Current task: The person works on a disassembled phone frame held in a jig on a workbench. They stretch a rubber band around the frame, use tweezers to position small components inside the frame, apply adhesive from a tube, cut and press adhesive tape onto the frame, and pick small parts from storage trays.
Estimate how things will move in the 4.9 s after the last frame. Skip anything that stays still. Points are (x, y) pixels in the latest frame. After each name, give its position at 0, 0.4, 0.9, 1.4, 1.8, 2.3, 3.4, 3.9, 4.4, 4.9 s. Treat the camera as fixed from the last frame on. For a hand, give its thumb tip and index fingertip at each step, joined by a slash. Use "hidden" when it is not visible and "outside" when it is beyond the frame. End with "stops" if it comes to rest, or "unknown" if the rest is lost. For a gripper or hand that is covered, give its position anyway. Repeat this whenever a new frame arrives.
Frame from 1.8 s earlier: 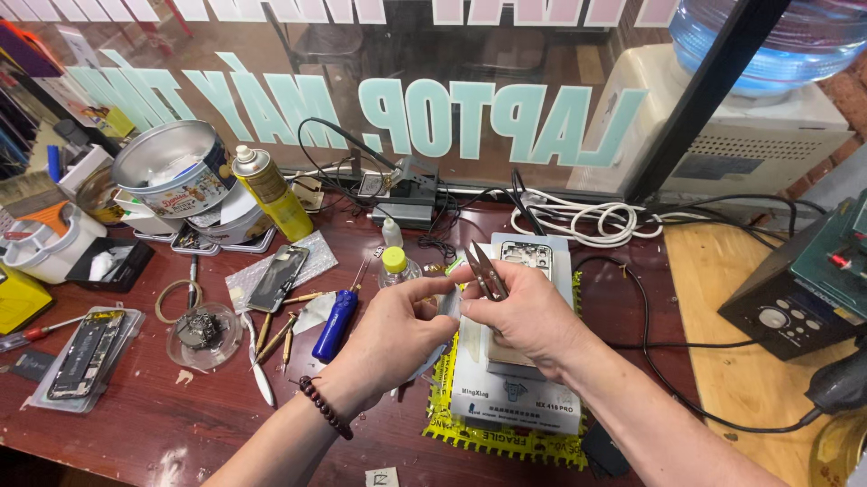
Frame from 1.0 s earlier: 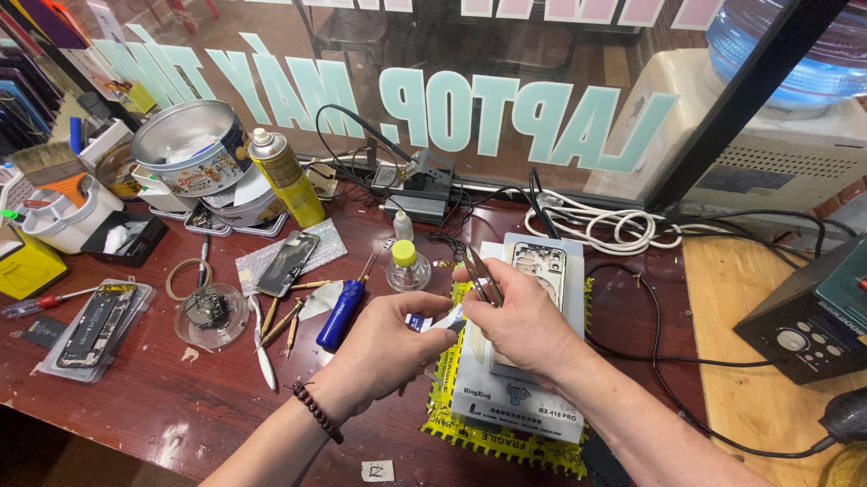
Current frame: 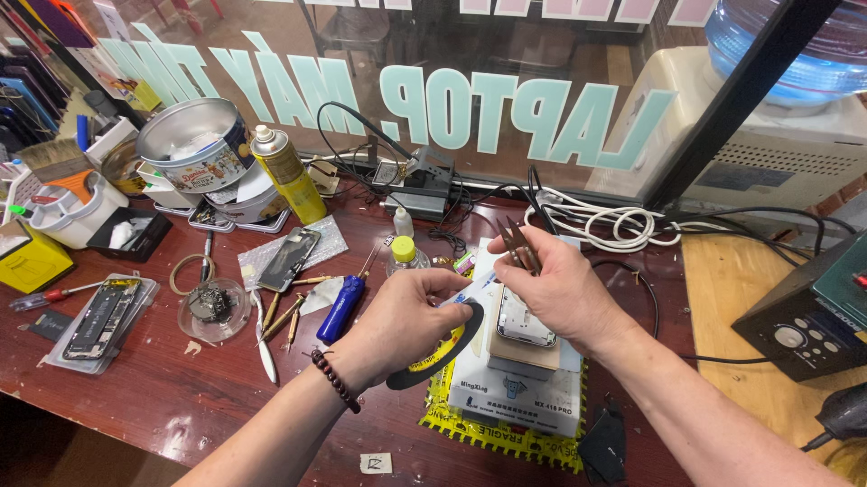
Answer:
black adhesive tape roll with yellow core: (436, 348) (421, 352) (426, 360) (438, 362) (435, 367) (449, 372) (430, 371) (424, 360) (430, 364) (428, 367)
small metal thread snips: (519, 248) (613, 231) (595, 245) (490, 288) (506, 296) (483, 311) (459, 312) (474, 323) (493, 331) (464, 319)
left hand: (468, 313)/(472, 295) (449, 307)/(455, 294) (434, 294)/(445, 298) (441, 284)/(453, 299) (443, 298)/(459, 299) (445, 329)/(469, 286) (447, 295)/(460, 307) (425, 289)/(443, 295) (446, 290)/(459, 309) (455, 310)/(455, 312)
right hand: (495, 268)/(491, 254) (590, 252)/(587, 245) (568, 264)/(574, 261) (503, 295)/(480, 297) (503, 290)/(495, 297) (483, 305)/(482, 318) (464, 318)/(469, 328) (480, 322)/(486, 333) (476, 322)/(478, 331) (467, 321)/(474, 331)

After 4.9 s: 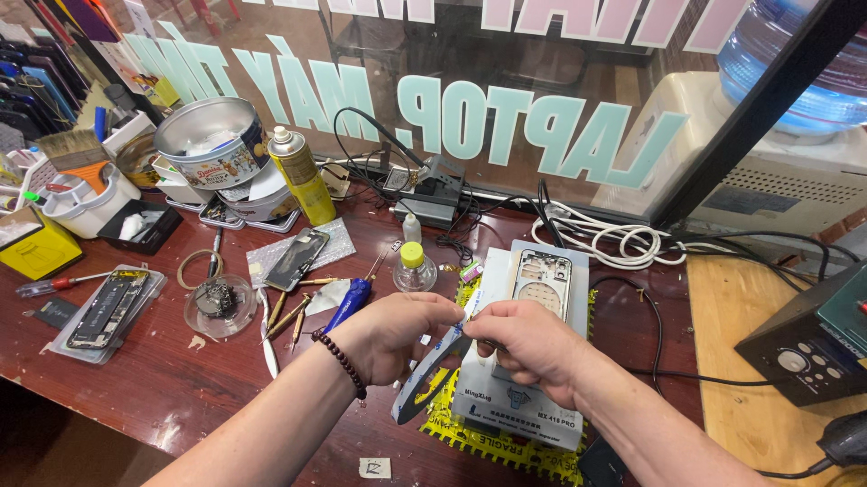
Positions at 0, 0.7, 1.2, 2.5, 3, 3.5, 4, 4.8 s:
black adhesive tape roll with yellow core: (432, 373) (422, 372) (415, 378) (280, 341) stops
small metal thread snips: (469, 327) (495, 302) (482, 289) (567, 318) (580, 300) (567, 310) (560, 338) (556, 337)
short white and blue tape strip: hidden hidden hidden (535, 271) (516, 283) (521, 286) stops
left hand: (460, 318)/(459, 320) (433, 312)/(435, 315) (452, 332)/(452, 341) (495, 286)/(497, 291) (517, 284)/(511, 292) stops
right hand: (471, 329)/(478, 340) (477, 313)/(481, 324) (472, 305)/(469, 308) (566, 285)/(563, 291) (565, 304)/(562, 309) (573, 292)/(543, 298) (561, 308)/(549, 320) (561, 311)/(550, 324)

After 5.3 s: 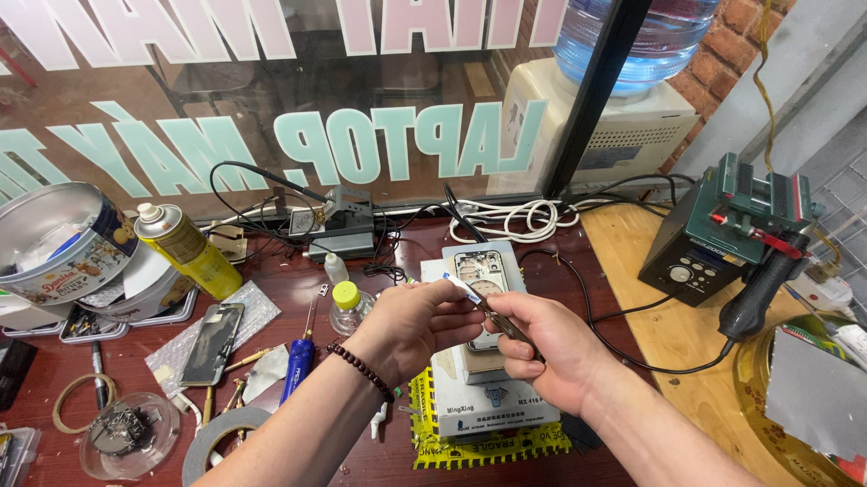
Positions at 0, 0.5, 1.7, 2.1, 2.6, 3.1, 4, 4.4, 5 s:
short white and blue tape strip: (462, 288) (463, 289) (443, 276) (462, 286) (461, 283) (472, 293) (476, 301) (481, 298) (458, 280)
left hand: (459, 288)/(464, 297) (460, 290)/(465, 298) (441, 277)/(444, 285) (457, 287)/(462, 297) (456, 286)/(462, 296) (471, 297)/(474, 305) (472, 299)/(479, 311) (460, 288)/(463, 297) (442, 272)/(438, 282)

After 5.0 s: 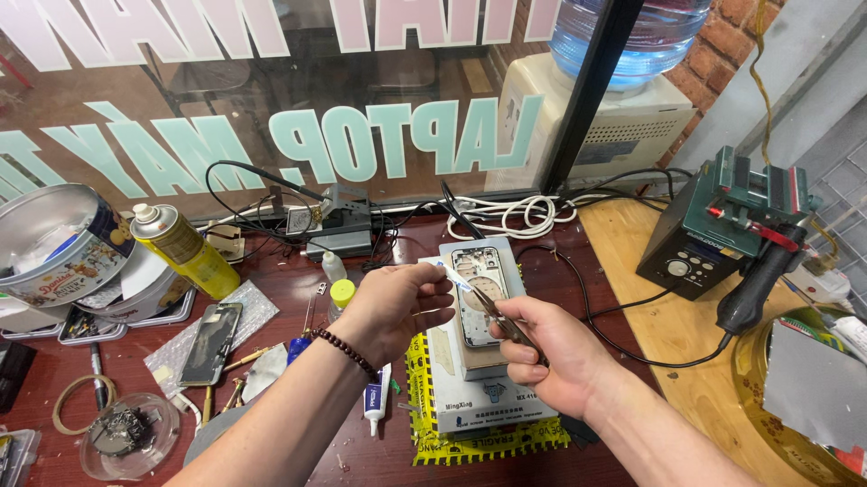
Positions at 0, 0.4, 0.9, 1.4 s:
short white and blue tape strip: (457, 277) (463, 282) (466, 287) (481, 302)
left hand: (440, 269)/(436, 279) (449, 276)/(448, 283) (451, 277)/(453, 288) (464, 286)/(466, 295)
right hand: (505, 304)/(503, 318) (503, 300)/(497, 313) (501, 300)/(499, 314) (499, 298)/(491, 292)

